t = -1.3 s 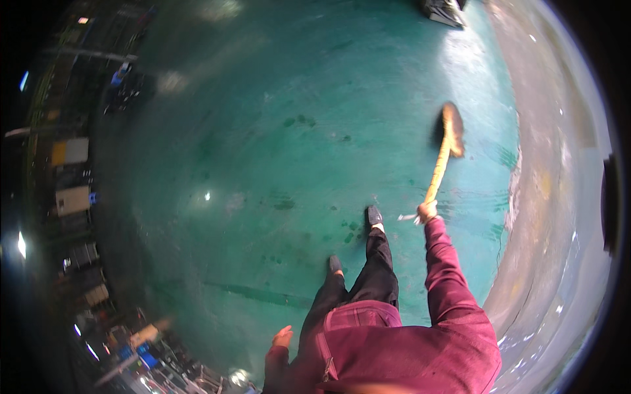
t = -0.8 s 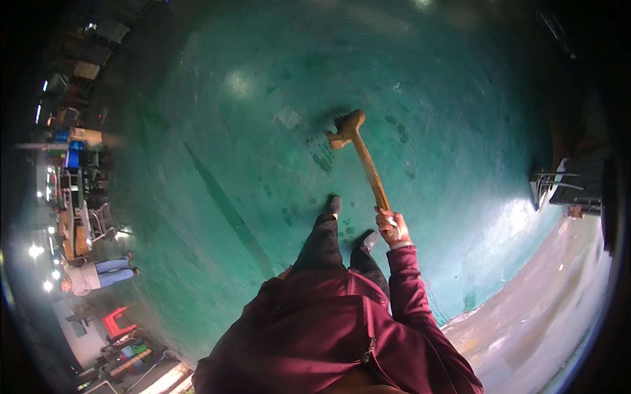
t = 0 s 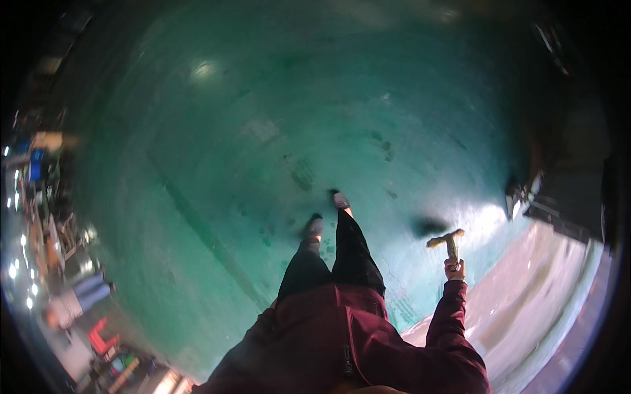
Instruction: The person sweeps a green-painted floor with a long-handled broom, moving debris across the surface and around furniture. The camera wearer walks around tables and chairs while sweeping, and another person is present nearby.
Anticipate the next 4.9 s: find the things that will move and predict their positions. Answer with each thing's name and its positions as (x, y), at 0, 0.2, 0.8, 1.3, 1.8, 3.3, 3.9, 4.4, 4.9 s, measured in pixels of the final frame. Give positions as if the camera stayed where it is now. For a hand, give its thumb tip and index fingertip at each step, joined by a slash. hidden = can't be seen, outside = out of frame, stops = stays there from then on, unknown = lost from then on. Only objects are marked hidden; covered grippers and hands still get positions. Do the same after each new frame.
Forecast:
long-handled wooden broom: (451, 247) (426, 207) (286, 120) (403, 148) (228, 181) (164, 120) (173, 276) (201, 261) (132, 208)
left hand: (279, 302)/(282, 297) (289, 312)/(290, 307) (299, 309)/(300, 306) (312, 307)/(314, 304) (272, 290)/(274, 286) (258, 258)/(258, 255) (196, 234)/(202, 233) (217, 231)/(222, 234) (149, 213)/(150, 209)
right hand: (458, 256)/(453, 252) (423, 218)/(418, 220) (333, 167)/(332, 168) (414, 169)/(414, 170) (260, 200)/(264, 201) (195, 102)/(196, 100) (179, 236)/(190, 236) (200, 95)/(204, 94) (182, 142)/(188, 141)

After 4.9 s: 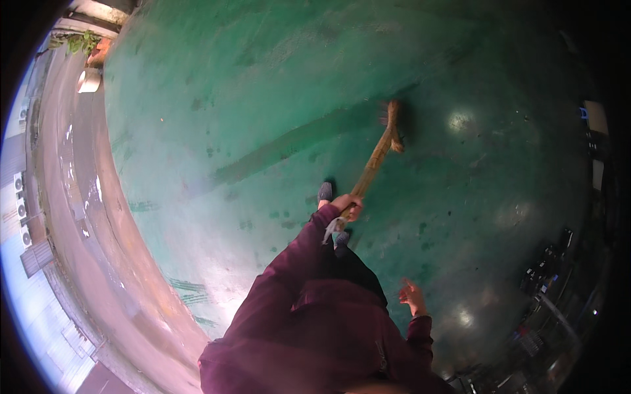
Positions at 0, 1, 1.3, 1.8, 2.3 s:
long-handled wooden broom: (378, 156) (293, 125) (409, 115) (381, 69) (230, 99)
left hand: (359, 205)/(363, 205) (310, 174)/(311, 181) (402, 169)/(400, 164) (367, 144)/(354, 130) (246, 126)/(246, 127)
right hand: (406, 287)/(404, 280) (454, 246)/(451, 240) (455, 236)/(450, 230) (465, 201)/(461, 196) (462, 177)/(457, 172)

